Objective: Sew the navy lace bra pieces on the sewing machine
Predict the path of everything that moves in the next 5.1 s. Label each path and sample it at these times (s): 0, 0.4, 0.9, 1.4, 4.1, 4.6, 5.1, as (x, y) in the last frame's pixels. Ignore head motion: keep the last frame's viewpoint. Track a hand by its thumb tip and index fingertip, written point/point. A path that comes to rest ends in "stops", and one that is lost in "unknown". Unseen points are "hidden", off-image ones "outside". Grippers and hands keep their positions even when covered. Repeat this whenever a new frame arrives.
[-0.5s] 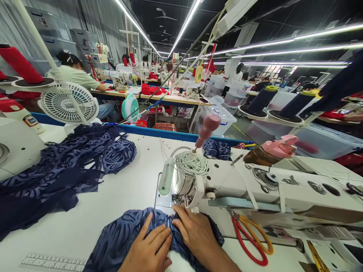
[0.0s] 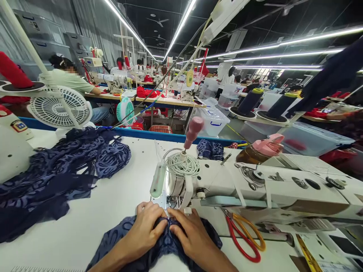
navy lace bra: (167, 236) (168, 234) (168, 235) (169, 231) (163, 238) (162, 239) (165, 248)
left hand: (164, 218)/(164, 225) (163, 217)/(164, 224) (163, 217)/(164, 223) (158, 229)/(170, 220) (119, 220)/(121, 225) (120, 222)/(123, 230) (128, 240)/(127, 250)
right hand: (174, 225)/(167, 217) (173, 219)/(169, 220) (174, 216)/(170, 220) (175, 215)/(168, 214) (209, 244)/(204, 248) unknown

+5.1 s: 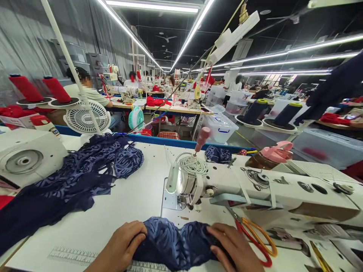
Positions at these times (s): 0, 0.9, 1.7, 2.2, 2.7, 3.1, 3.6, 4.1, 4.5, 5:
navy lace bra: (179, 242) (175, 241) (170, 236) (171, 239) (175, 240) (176, 243) (180, 229) (182, 235) (185, 234) (185, 238)
left hand: (146, 231)/(144, 242) (143, 241)/(141, 248) (134, 228)/(130, 243) unknown
right hand: (213, 248)/(206, 232) (178, 247)/(165, 240) (189, 255)/(179, 239) (197, 266)/(186, 236) (209, 257)/(199, 240) (210, 248)/(201, 240) (221, 249)/(206, 244) (170, 251)/(160, 255) (157, 238)/(151, 226) outside/(195, 264)

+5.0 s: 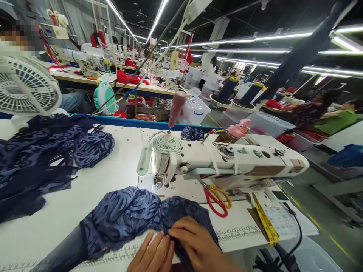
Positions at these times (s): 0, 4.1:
navy lace bra: (160, 213) outside

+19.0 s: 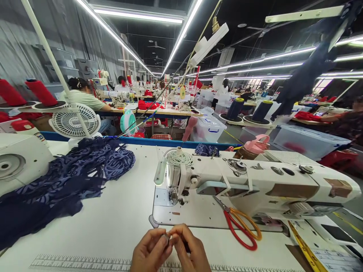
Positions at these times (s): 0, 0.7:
right hand: (172, 235)/(170, 241) (177, 235)/(178, 249)

